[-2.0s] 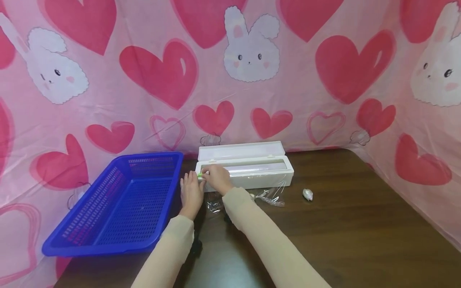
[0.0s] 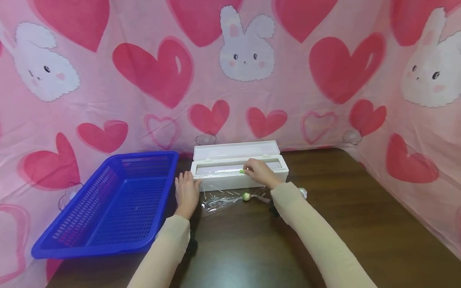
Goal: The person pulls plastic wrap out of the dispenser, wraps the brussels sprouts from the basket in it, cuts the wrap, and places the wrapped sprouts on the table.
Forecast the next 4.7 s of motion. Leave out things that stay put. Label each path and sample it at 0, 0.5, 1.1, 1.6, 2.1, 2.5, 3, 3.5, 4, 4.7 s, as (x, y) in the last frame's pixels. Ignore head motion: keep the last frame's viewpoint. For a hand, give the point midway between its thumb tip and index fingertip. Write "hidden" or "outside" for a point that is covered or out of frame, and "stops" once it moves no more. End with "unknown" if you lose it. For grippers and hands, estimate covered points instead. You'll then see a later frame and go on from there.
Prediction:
green slide cutter: (243, 171) (264, 170) (280, 169) stops
sheet of clear plastic wrap: (234, 198) (234, 198) (234, 198) (234, 198) (244, 193) (245, 192) (248, 195) (248, 198) (246, 200) (247, 207)
left hand: (194, 177) (193, 177) (193, 177) (193, 177) (198, 179) (199, 180) (199, 183) (197, 189) (194, 194) (202, 211)
right hand: (244, 172) (266, 172) (284, 170) (285, 166) (276, 173) (278, 175) (281, 179) (284, 188) (284, 196) (280, 206)

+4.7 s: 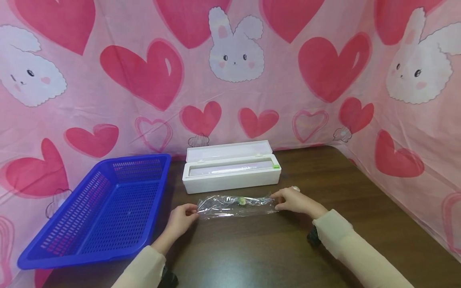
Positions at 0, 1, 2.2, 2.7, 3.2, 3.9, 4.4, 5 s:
left hand: (196, 213) (218, 204) (237, 203) (235, 203) (234, 201) (238, 207) (236, 208) (234, 210)
right hand: (273, 205) (257, 195) (246, 201) (245, 201) (244, 202) (244, 208) (242, 210) (245, 212)

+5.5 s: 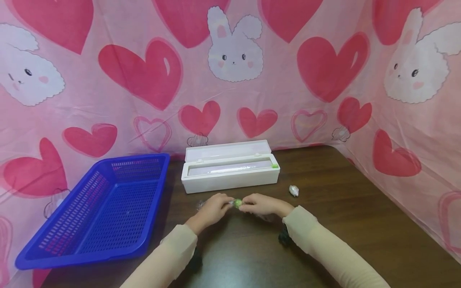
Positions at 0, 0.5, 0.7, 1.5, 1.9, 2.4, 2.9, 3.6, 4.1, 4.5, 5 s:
sheet of clear plastic wrap: (238, 205) (238, 206) (238, 206) (240, 203) (239, 204) (237, 201) (233, 199) (229, 196) (230, 197) (230, 198) (236, 207)
brussels sprout: (238, 203) (238, 206) (238, 204) (240, 201) (239, 202) (236, 199) (232, 197) (227, 195) (228, 196) (228, 196) (235, 204)
left hand: (234, 206) (234, 207) (235, 202) (237, 210) (234, 201) (231, 197) (227, 195) (223, 193) (224, 194) (225, 195) (232, 201)
right hand: (243, 212) (243, 214) (242, 214) (243, 211) (241, 213) (240, 211) (240, 213) (242, 219) (245, 222) (241, 212) (237, 197)

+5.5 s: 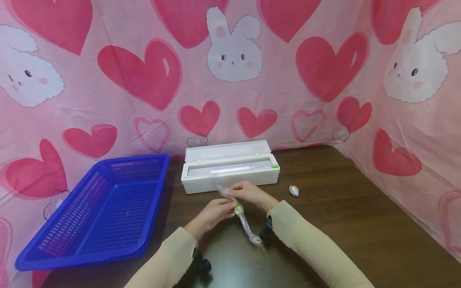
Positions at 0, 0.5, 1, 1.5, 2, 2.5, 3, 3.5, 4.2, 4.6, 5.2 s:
sheet of clear plastic wrap: (240, 212) (240, 213) (241, 215) (241, 216) (242, 217) (238, 212) (234, 206) (232, 202) (231, 195) (229, 191) (227, 188)
brussels sprout: (238, 210) (240, 211) (240, 212) (240, 215) (241, 216) (237, 211) (232, 202) (228, 198) (232, 201) stops
left hand: (237, 206) (238, 208) (238, 209) (240, 212) (240, 214) (236, 208) (230, 200) (227, 196) stops
right hand: (226, 196) (229, 193) (226, 181) (228, 181) (228, 181) (233, 180) (236, 190) (237, 206) (233, 199) (228, 195) (230, 195)

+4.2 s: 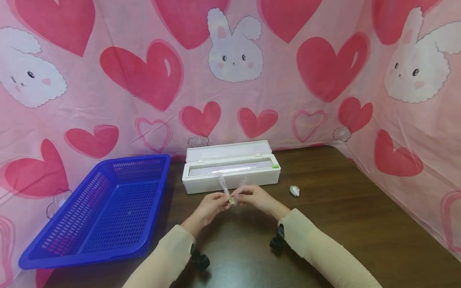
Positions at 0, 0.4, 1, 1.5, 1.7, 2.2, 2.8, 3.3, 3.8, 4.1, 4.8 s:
sheet of clear plastic wrap: (232, 195) (230, 191) (228, 188) (224, 190) (224, 190) (225, 189) (231, 187) (233, 189) (235, 189) (235, 189) (231, 192)

